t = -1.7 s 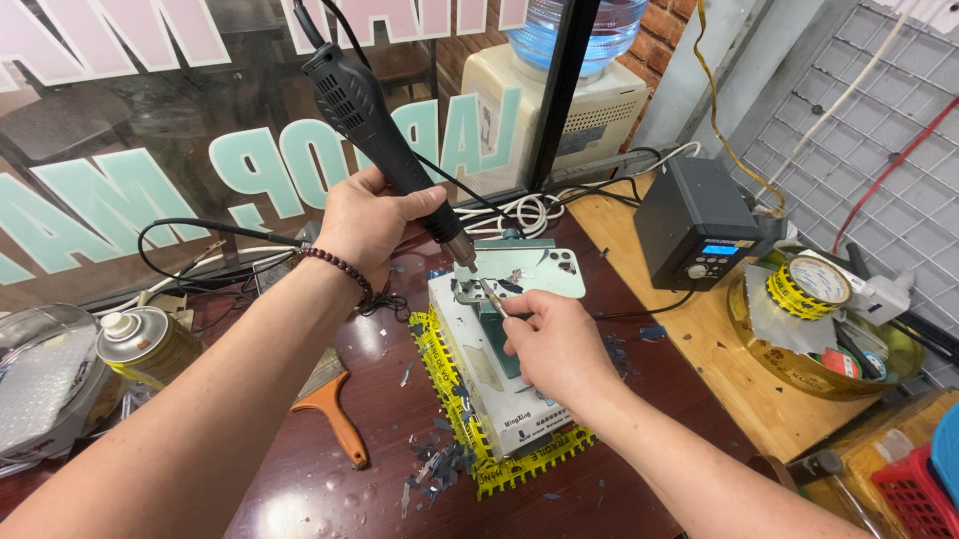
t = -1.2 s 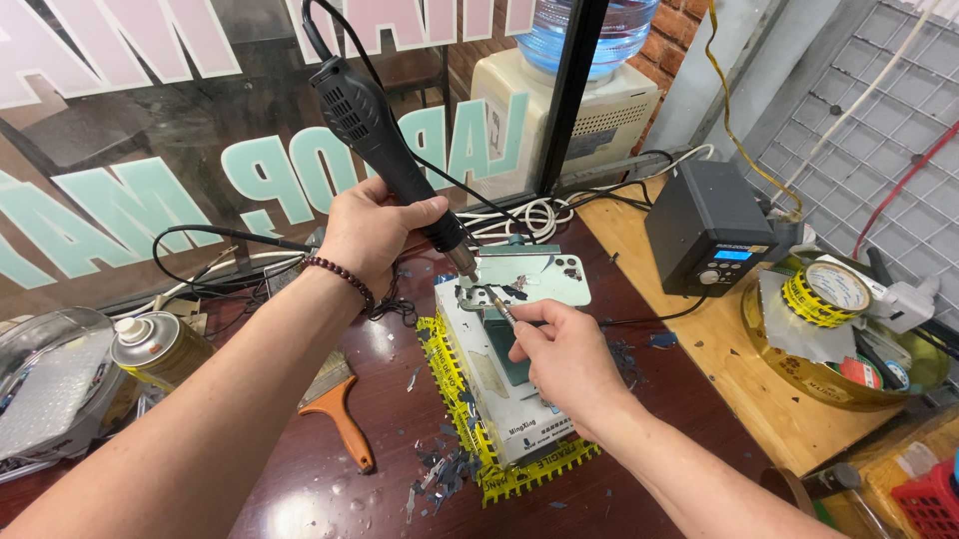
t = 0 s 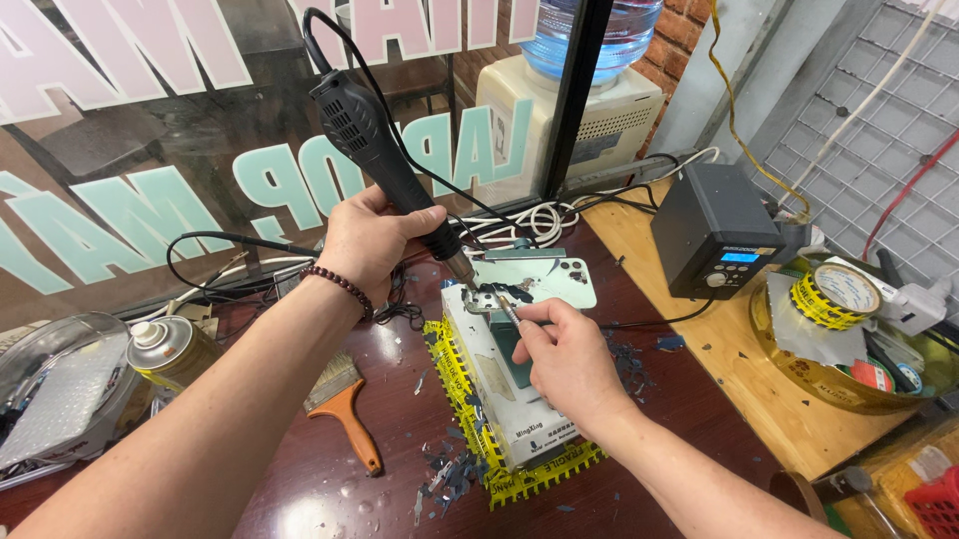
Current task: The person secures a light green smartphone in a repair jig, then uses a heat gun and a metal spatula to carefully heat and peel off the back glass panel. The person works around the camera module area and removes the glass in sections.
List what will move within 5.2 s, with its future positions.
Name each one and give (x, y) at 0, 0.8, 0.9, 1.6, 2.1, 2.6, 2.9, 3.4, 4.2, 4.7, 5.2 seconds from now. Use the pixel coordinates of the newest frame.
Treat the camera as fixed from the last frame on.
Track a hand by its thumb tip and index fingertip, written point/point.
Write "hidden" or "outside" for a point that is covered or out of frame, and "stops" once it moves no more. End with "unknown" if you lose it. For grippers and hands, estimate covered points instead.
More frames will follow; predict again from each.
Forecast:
black heat gun: (390, 168) (380, 163) (380, 165) (376, 166) (372, 169) (329, 186) (327, 193) (342, 182) (372, 159) (382, 165) (375, 167)
thin metal blade tool: (509, 313) (517, 297) (519, 293) (515, 260) (595, 207) (461, 319) (417, 364) (471, 333) (500, 300) stops
round silvery back glass piece: (529, 283) (518, 279) (517, 278) (507, 269) (584, 219) (447, 329) (439, 388) (426, 486) stops
left hand: (440, 209)/(434, 203) (431, 208)/(426, 202) (433, 208)/(427, 202) (429, 210)/(423, 204) (425, 215)/(420, 210) (383, 228)/(376, 218) (383, 233)/(374, 225) (396, 225)/(389, 218) (430, 201)/(423, 193) (434, 208)/(426, 201) (430, 210)/(422, 202)
right hand: (520, 328)/(515, 323) (531, 313)/(523, 305) (532, 307)/(525, 296) (546, 282)/(530, 268) (616, 207)/(593, 204) (471, 315)/(473, 330) (438, 380)/(413, 368) (487, 349)/(474, 337) (523, 317)/(517, 309) (522, 326)/(517, 315) (518, 317)/(515, 307)

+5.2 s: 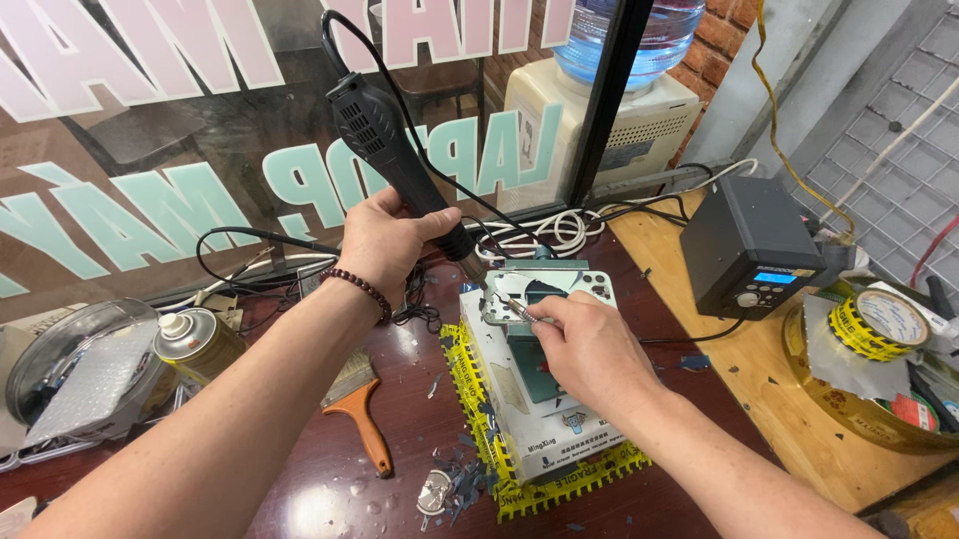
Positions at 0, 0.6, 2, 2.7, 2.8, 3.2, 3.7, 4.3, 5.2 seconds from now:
black heat gun: (402, 169) (381, 185) (398, 169) (401, 166) (398, 166) (396, 167) (380, 181) (374, 179) (378, 166)
thin metal blade tool: (518, 308) (505, 304) (510, 307) (512, 306) (510, 306) (510, 304) (518, 325) (518, 310) (538, 301)
left hand: (454, 214)/(447, 205) (432, 228)/(421, 212) (448, 213)/(442, 204) (451, 208)/(444, 196) (450, 207)/(444, 197) (450, 205)/(442, 191) (430, 228)/(423, 219) (428, 223)/(421, 213) (434, 208)/(425, 199)
right hand: (537, 326)/(534, 315) (527, 317)/(521, 306) (528, 318)/(528, 315) (527, 318)/(524, 308) (530, 320)/(526, 311) (531, 315)/(527, 308) (542, 343)/(535, 329) (535, 321)/(528, 311) (554, 315)/(547, 302)

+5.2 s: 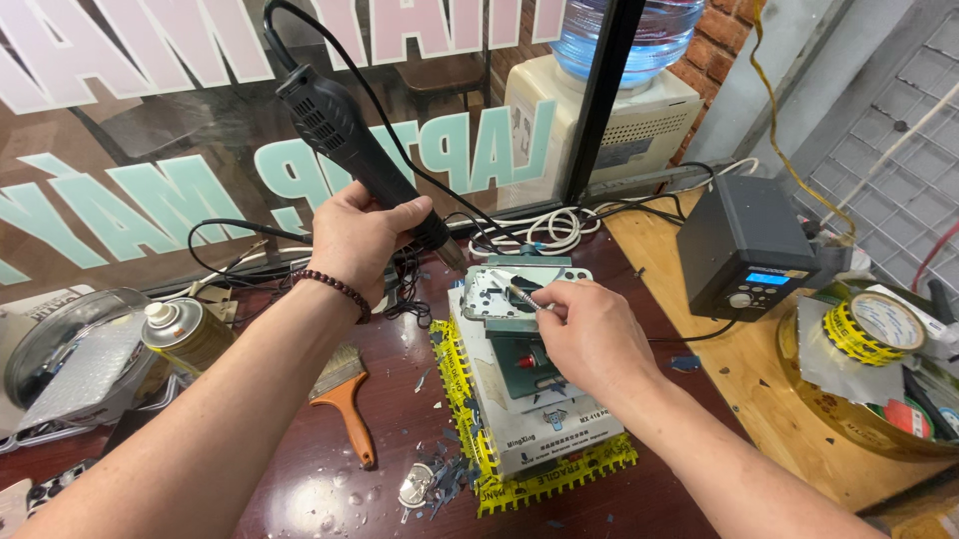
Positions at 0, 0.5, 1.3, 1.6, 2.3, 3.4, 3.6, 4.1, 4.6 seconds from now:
black heat gun: (369, 160) (389, 157) (391, 155) (385, 159) (417, 158) (426, 159) (426, 165) (390, 195) (377, 219)
thin metal blade tool: (527, 298) (518, 293) (510, 296) (552, 306) (523, 301) (578, 295) (650, 293) (623, 314) (589, 263)
left hand: (425, 203)/(416, 194) (445, 196)/(437, 187) (443, 196)/(436, 186) (437, 200)/(430, 191) (470, 199)/(458, 193) (472, 188)/(464, 191) (469, 195)/(466, 198) (427, 228)/(425, 225) (415, 253)/(412, 245)
right hand: (543, 312)/(537, 299) (539, 311)/(534, 301) (522, 311)/(520, 304) (569, 322)/(566, 308) (528, 310)/(530, 301) (580, 312)/(582, 306) (614, 310)/(622, 324) (598, 335)/(608, 347) (590, 286)/(600, 302)

